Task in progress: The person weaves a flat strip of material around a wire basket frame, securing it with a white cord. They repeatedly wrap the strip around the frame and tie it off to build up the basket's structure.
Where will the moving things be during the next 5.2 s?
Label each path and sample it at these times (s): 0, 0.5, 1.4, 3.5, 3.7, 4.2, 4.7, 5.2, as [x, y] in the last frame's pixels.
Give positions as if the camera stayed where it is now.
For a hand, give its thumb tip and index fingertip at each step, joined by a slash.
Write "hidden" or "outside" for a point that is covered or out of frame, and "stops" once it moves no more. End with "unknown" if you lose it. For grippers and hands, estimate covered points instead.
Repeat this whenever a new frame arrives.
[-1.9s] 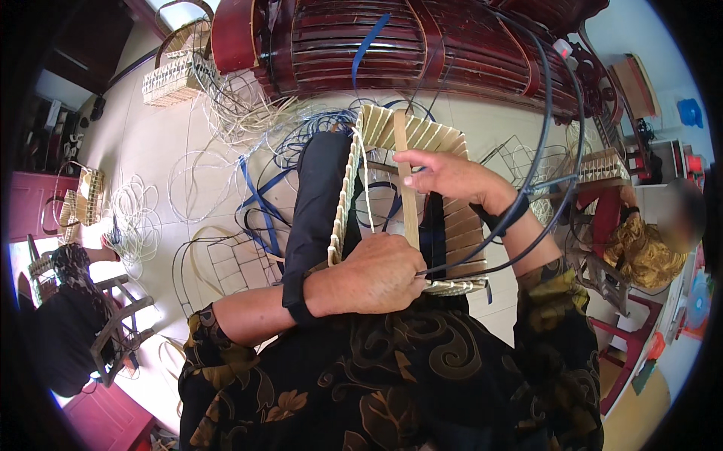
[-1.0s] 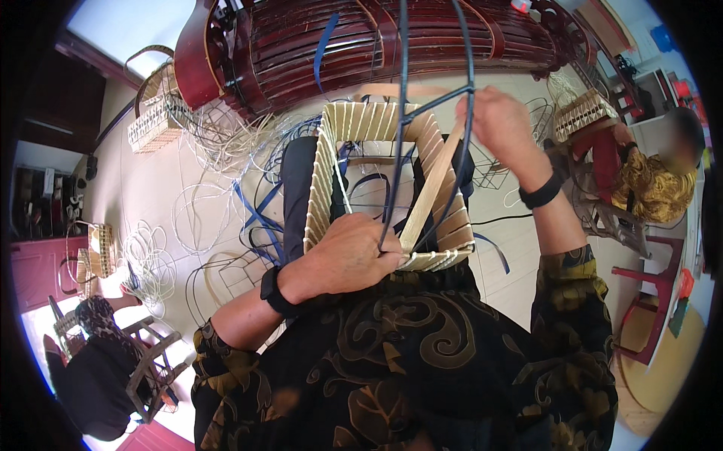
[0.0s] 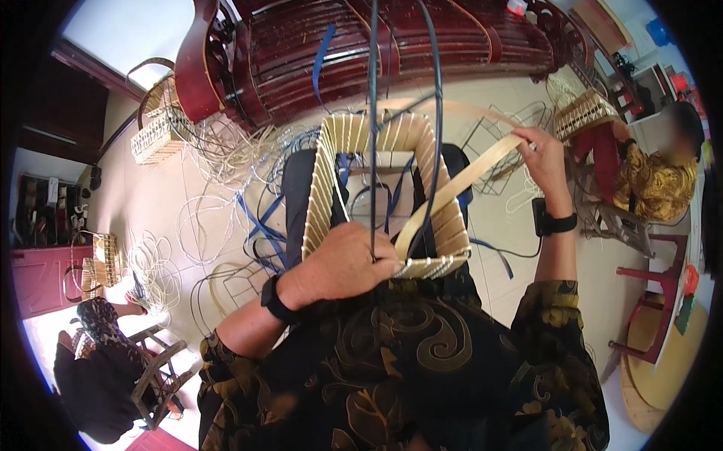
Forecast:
flat tan weaving strip: [503, 148] [513, 157] [466, 144] hidden hidden hidden hidden [368, 117]
white twisted cord: [340, 197] hidden hidden hidden hidden [365, 152] [364, 152] hidden
left hand: [396, 265]/[388, 268] [393, 267]/[385, 267] [385, 255]/[375, 258] [385, 154]/[394, 152] [385, 154]/[395, 151] [389, 152]/[396, 154] [401, 147]/[396, 154] [388, 168]/[388, 170]
right hand: [519, 141]/[516, 130] [531, 149]/[530, 139] [491, 148]/[489, 122] [412, 247]/[404, 227] [411, 246]/[404, 227] [412, 248]/[403, 230] stops

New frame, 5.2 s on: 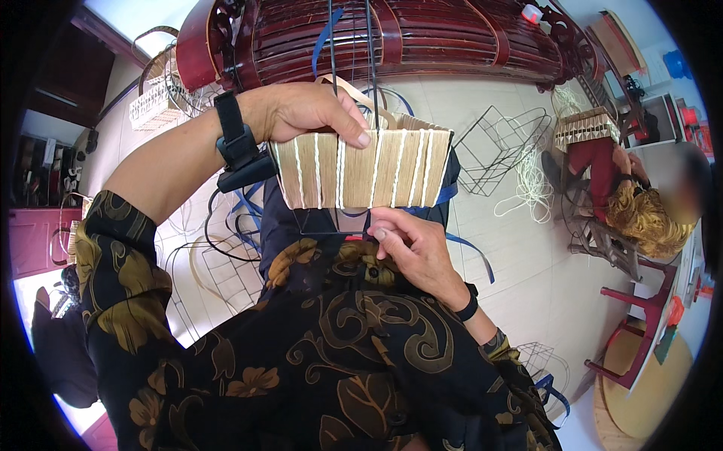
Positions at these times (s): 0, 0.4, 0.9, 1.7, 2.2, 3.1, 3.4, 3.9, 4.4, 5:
flat tan weaving strip: [352, 92] [357, 90] [356, 88] [368, 87] [368, 85] [365, 84] [362, 83] [362, 81] [356, 83] [353, 82]
left hand: [367, 145]/[368, 148] [365, 145]/[365, 150] [365, 147]/[364, 152] [363, 148]/[364, 152] [363, 145]/[364, 150] [367, 150]/[366, 153] [365, 155]/[367, 157] [367, 153]/[361, 159] [368, 162]/[359, 166] [368, 163]/[361, 165]
right hand: [380, 231]/[373, 213] [438, 190]/[441, 170] [435, 144]/[428, 133] [438, 148]/[428, 136] [440, 149]/[432, 136] [440, 149]/[440, 142] [437, 149]/[444, 147] [445, 149]/[444, 150] [441, 154]/[449, 156] [447, 155]/[450, 152]

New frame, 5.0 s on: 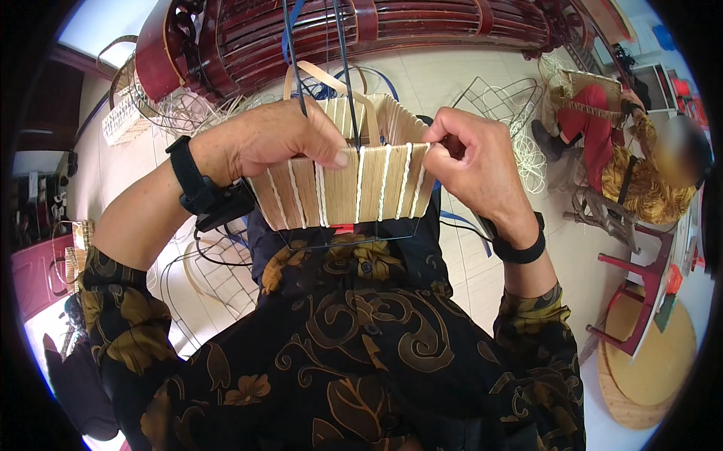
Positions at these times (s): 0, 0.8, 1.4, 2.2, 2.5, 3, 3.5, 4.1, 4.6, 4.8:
woven wire-frame basket: [345, 178] [345, 179] [350, 176] [342, 174] [341, 176] [329, 184] [325, 183] [319, 186] [326, 186] [324, 186]
flat tan weaving strip: [322, 76] [321, 79] [341, 85] [325, 82] [293, 77] hidden hidden [272, 90] stops
left hand: [348, 167]/[341, 168] [345, 165]/[342, 161] [337, 144]/[334, 145] [341, 145]/[342, 143] [351, 144]/[353, 143] [321, 157]/[347, 158] [304, 154]/[335, 148] [292, 149]/[292, 127] [313, 150]/[307, 144] [312, 149]/[301, 148]
right hand: [436, 149]/[439, 145] [433, 147]/[436, 143] [418, 202]/[433, 121] [410, 209]/[435, 137] [406, 183]/[418, 119] [358, 167]/[352, 139] [358, 154]/[348, 133] [353, 151]/[348, 142] stops

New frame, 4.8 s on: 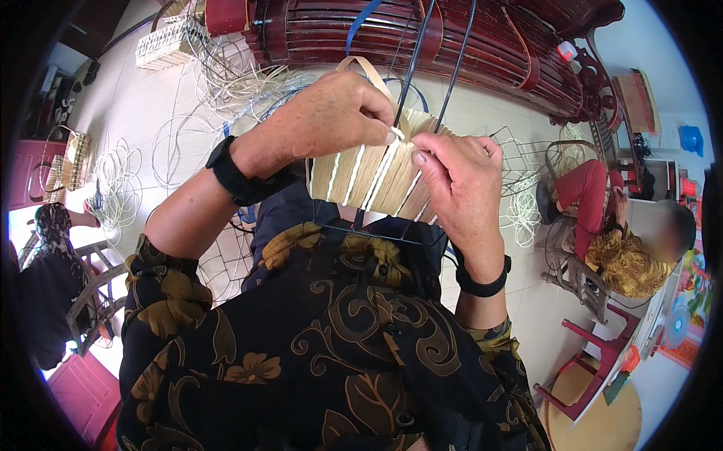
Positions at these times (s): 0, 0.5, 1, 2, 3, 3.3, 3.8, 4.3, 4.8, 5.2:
woven wire-frame basket: [381, 176] [379, 177] [379, 178] [378, 178] [404, 168] [409, 167] [403, 167] [398, 184] [387, 201] [380, 206]
flat tan weaving strip: [368, 69] [366, 68] [367, 68] [374, 70] [425, 92] [440, 95] [436, 158] [434, 181] [416, 191] [413, 191]
white twisted cord: [396, 133] [396, 134] [396, 134] [393, 133] hidden hidden [370, 164] [362, 164] [351, 169] [349, 170]
left hand: [385, 138]/[371, 132] [385, 141]/[376, 135] [383, 142]/[377, 134] [384, 138]/[394, 132] [394, 154]/[404, 134] [397, 146]/[398, 135] [347, 240]/[360, 226] [339, 279]/[368, 257] [342, 289]/[369, 270] [346, 292]/[369, 271]
right hand: [419, 156]/[418, 146] [418, 157]/[418, 149] [418, 158]/[419, 148] [418, 158]/[417, 148] [426, 163]/[414, 143] [430, 160]/[438, 139] [412, 261]/[426, 245] [421, 292]/[429, 288] [421, 304]/[430, 297] [476, 243]/[476, 238]

